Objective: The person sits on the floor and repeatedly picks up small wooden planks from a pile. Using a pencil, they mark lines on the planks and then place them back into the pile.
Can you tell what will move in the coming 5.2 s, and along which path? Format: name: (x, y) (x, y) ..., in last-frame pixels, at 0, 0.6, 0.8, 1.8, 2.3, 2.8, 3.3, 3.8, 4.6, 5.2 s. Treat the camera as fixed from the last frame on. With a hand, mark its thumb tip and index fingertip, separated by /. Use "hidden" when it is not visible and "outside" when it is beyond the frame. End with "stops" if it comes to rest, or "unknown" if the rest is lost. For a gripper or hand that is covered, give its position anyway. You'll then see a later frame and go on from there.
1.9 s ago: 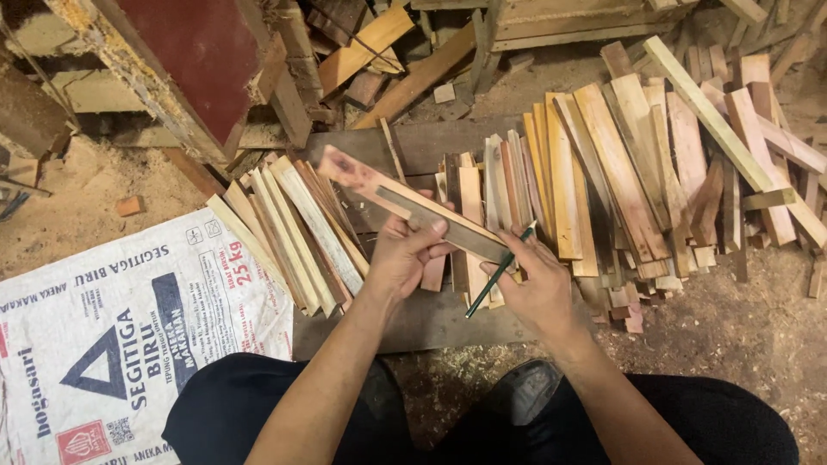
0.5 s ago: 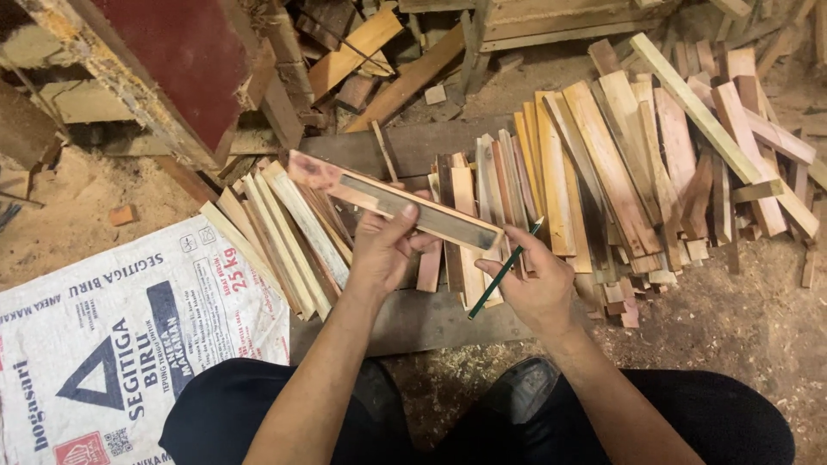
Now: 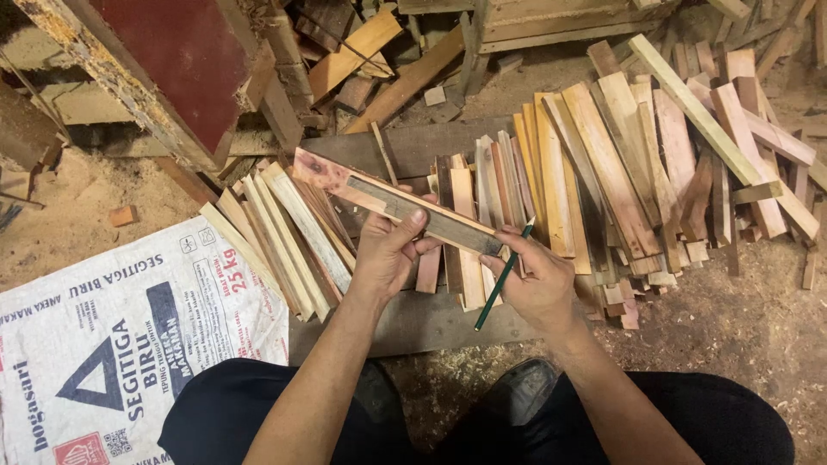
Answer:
green pencil: (504, 275) (503, 279) (503, 278) (540, 276) (553, 270) (554, 277) (582, 263) (547, 269) (409, 254) (407, 249)
dark notched template strip: (424, 217) (422, 218) (423, 218) (454, 253) (416, 223) (399, 213) (464, 268) (468, 272) (337, 235) (328, 219)
pink plank with dark knots: (399, 205) (395, 203) (395, 203) (424, 225) (384, 199) (370, 196) (458, 234) (449, 240) (367, 224) (352, 228)
left hand: (418, 216)/(406, 193) (419, 215)/(405, 193) (422, 216)/(407, 194) (470, 267)/(461, 236) (425, 228)/(409, 196) (394, 208)/(378, 182) (469, 286)/(465, 262) (472, 282)/(468, 250) (338, 215)/(326, 209) (314, 196)/(319, 193)
right hand: (482, 255)/(499, 237) (486, 259)/(501, 241) (482, 261)/(500, 241) (492, 242)/(473, 249) (500, 244)/(486, 265) (497, 247)/(483, 264) (530, 231)/(501, 232) (506, 238)/(502, 230) (392, 250)/(393, 244) (387, 245)/(385, 241)

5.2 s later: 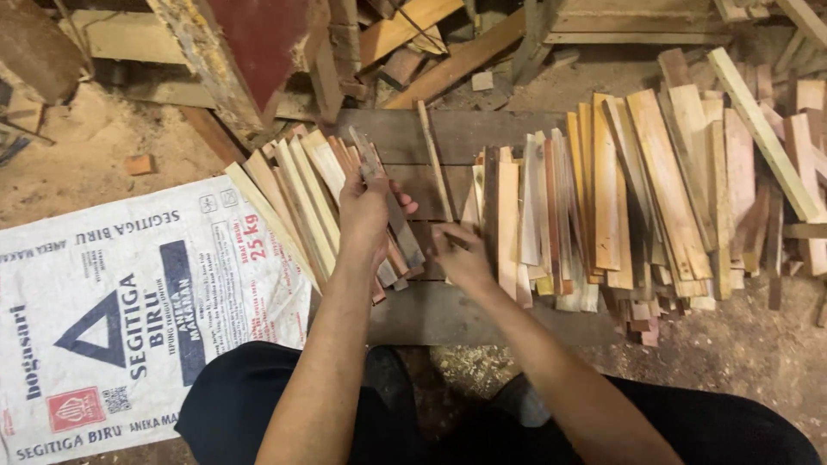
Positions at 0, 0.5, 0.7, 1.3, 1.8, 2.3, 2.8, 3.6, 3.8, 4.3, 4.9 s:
green pencil: (456, 242) (513, 289) (494, 282) (568, 285) (570, 293) (556, 297) (557, 299) (648, 321) (581, 303) (581, 311) (656, 302)
dark notched template strip: (388, 200) (511, 231) (502, 225) (537, 230) (551, 224) (525, 243) (524, 245) (500, 229) (509, 232) (515, 236) (530, 250)
left hand: (378, 174)/(382, 171) (489, 240)/(477, 217) (488, 241)/(477, 225) (504, 236)/(494, 220) (520, 249)/(508, 230) (540, 262)/(534, 222) (540, 265)/(534, 227) (504, 237)/(498, 200) (521, 249)/(516, 211) (536, 255)/(529, 212) (552, 265)/(547, 226)
right hand: (436, 234)/(433, 229) (512, 282)/(522, 278) (504, 284)/(513, 276) (525, 284)/(542, 272) (544, 266)/(568, 243) (535, 277)/(554, 258) (538, 278)/(555, 260) (614, 258)/(609, 239) (545, 284)/(563, 254) (549, 282)/(563, 262) (605, 255)/(590, 231)

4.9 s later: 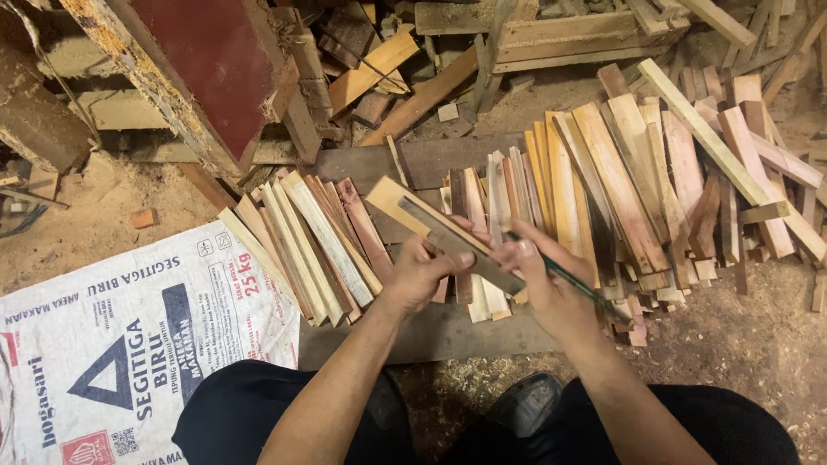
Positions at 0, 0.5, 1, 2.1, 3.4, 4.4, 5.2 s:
green pencil: (569, 278) (541, 271) (570, 280) (616, 279) (508, 281) (395, 254) (440, 252)
dark notched template strip: (460, 247) (450, 248) (428, 236) (473, 272) (438, 256) (327, 212) (366, 214)
light orange plank: (446, 236) (433, 237) (417, 228) (467, 261) (449, 245) (362, 226) (372, 235)
left hand: (479, 257)/(474, 224) (474, 264)/(467, 235) (446, 245)/(440, 208) (475, 294)/(477, 266) (448, 246)/(438, 241) (326, 214)/(316, 196) (356, 213)/(356, 198)
right hand: (518, 241)/(508, 223) (486, 249)/(476, 255) (512, 261)/(502, 271) (570, 230)/(549, 222) (470, 272)/(473, 264) (381, 245)/(378, 241) (415, 239)/(409, 237)

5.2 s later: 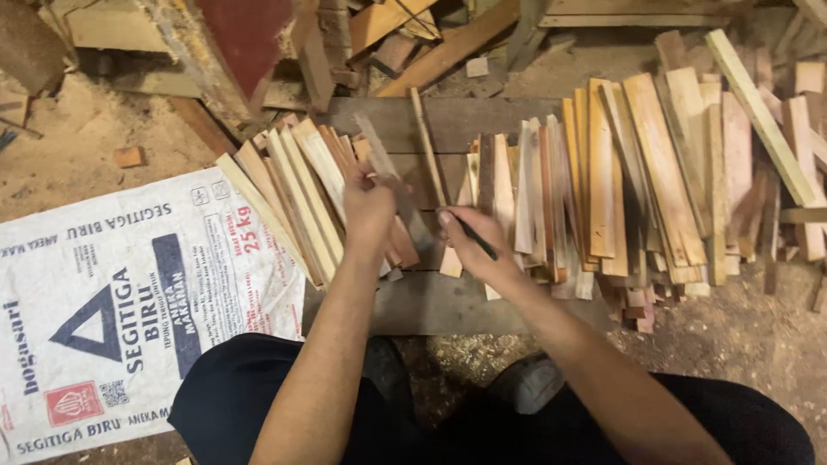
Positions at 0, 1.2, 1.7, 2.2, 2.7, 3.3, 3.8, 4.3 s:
green pencil: (470, 234) (576, 256) (599, 260) (554, 294) (578, 288) (575, 289) (636, 305) (632, 298)
dark notched template strip: (394, 185) (558, 199) (561, 198) (503, 227) (488, 212) (485, 210) (507, 251) (512, 249)
tan plank with dark edge: (486, 204) (494, 186) (478, 206) (480, 211) (468, 199) (468, 198) (489, 233) (489, 229)
left hand: (383, 183)/(384, 166) (539, 263)/(524, 245) (504, 232)/(492, 201) (531, 245)/(524, 213) (498, 219)/(491, 188) (504, 218)/(496, 188) (544, 299)/(538, 273) (551, 288)/(546, 257)
right hand: (445, 218)/(437, 214) (557, 235)/(560, 228) (564, 238)/(571, 222) (531, 265)/(543, 243) (541, 261)/(570, 232) (548, 258)/(565, 243) (585, 247)/(553, 247) (578, 257)/(547, 260)

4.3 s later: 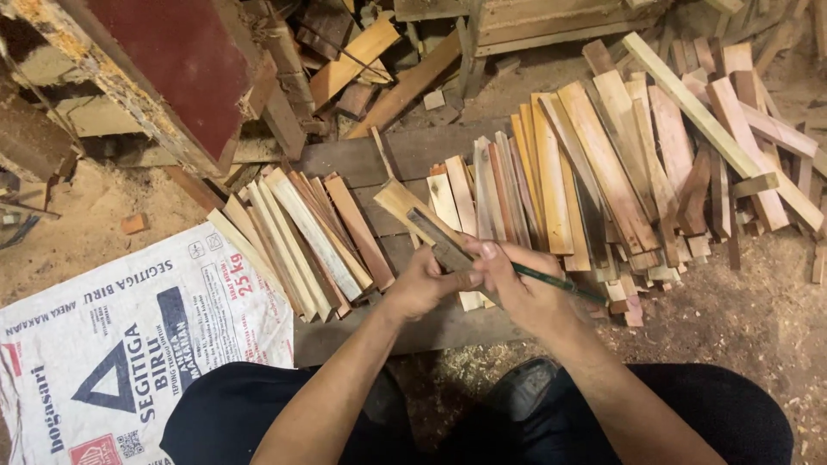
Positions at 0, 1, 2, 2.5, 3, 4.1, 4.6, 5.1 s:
green pencil: (543, 278) (575, 264) (565, 266) (494, 282) (466, 260) (385, 244) (457, 283) (451, 289)
dark notched template strip: (451, 251) (402, 219) (476, 278) (443, 252) (367, 229) (329, 226) (391, 222) (404, 233)
tan plank with dark edge: (435, 236) (397, 210) (478, 260) (438, 249) (405, 223) (334, 218) (346, 220) (346, 220)
cream plank with a knot: (454, 242) (454, 242) (454, 242) (454, 242) (454, 242) (454, 242) (454, 242) (457, 225)
left hand: (489, 281)/(484, 254) (416, 221)/(408, 199) (478, 308)/(481, 297) (459, 258)/(445, 235) (361, 214)/(357, 205) (316, 215)/(299, 199) (384, 221)/(360, 190) (403, 228)/(407, 213)
right hand: (490, 247)/(469, 254) (522, 233)/(502, 251) (518, 223)/(508, 224) (460, 291)/(470, 267) (436, 261)/(438, 250) (383, 245)/(381, 238) (465, 271)/(462, 256) (460, 273)/(468, 267)

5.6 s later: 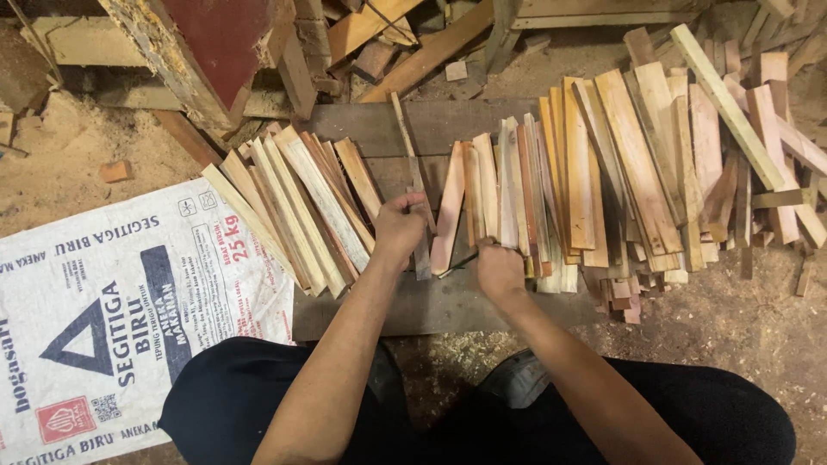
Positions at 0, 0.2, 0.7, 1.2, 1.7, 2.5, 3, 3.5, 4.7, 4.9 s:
green pencil: (465, 261) (476, 265) (535, 257) (556, 242) (600, 250) (540, 263) (567, 253) (565, 255) (567, 248) (550, 254)
dark notched template strip: (419, 217) (436, 237) (494, 200) (495, 191) (548, 172) (478, 216) (456, 199) (455, 200) (451, 205) (462, 210)
cream plank with a knot: (470, 203) (469, 200) (459, 216) (463, 212) (468, 208) (453, 207) (446, 194) (444, 192) (446, 198) (450, 203)
left hand: (423, 213)/(425, 203) (449, 212)/(451, 212) (458, 211)/(484, 196) (467, 213)/(486, 196) (477, 214)/(479, 196) (495, 229)/(486, 193) (445, 205)/(444, 174) (449, 209)/(444, 175) (437, 212)/(438, 176) (456, 217)/(454, 182)
right hand: (483, 257)/(489, 250) (479, 250)/(489, 253) (489, 240)/(485, 244) (515, 231)/(504, 240) (538, 209)/(569, 189) (507, 240)/(516, 222) (522, 238)/(543, 209) (525, 239)/(539, 214) (520, 245)/(556, 200) (510, 245)/(534, 209)

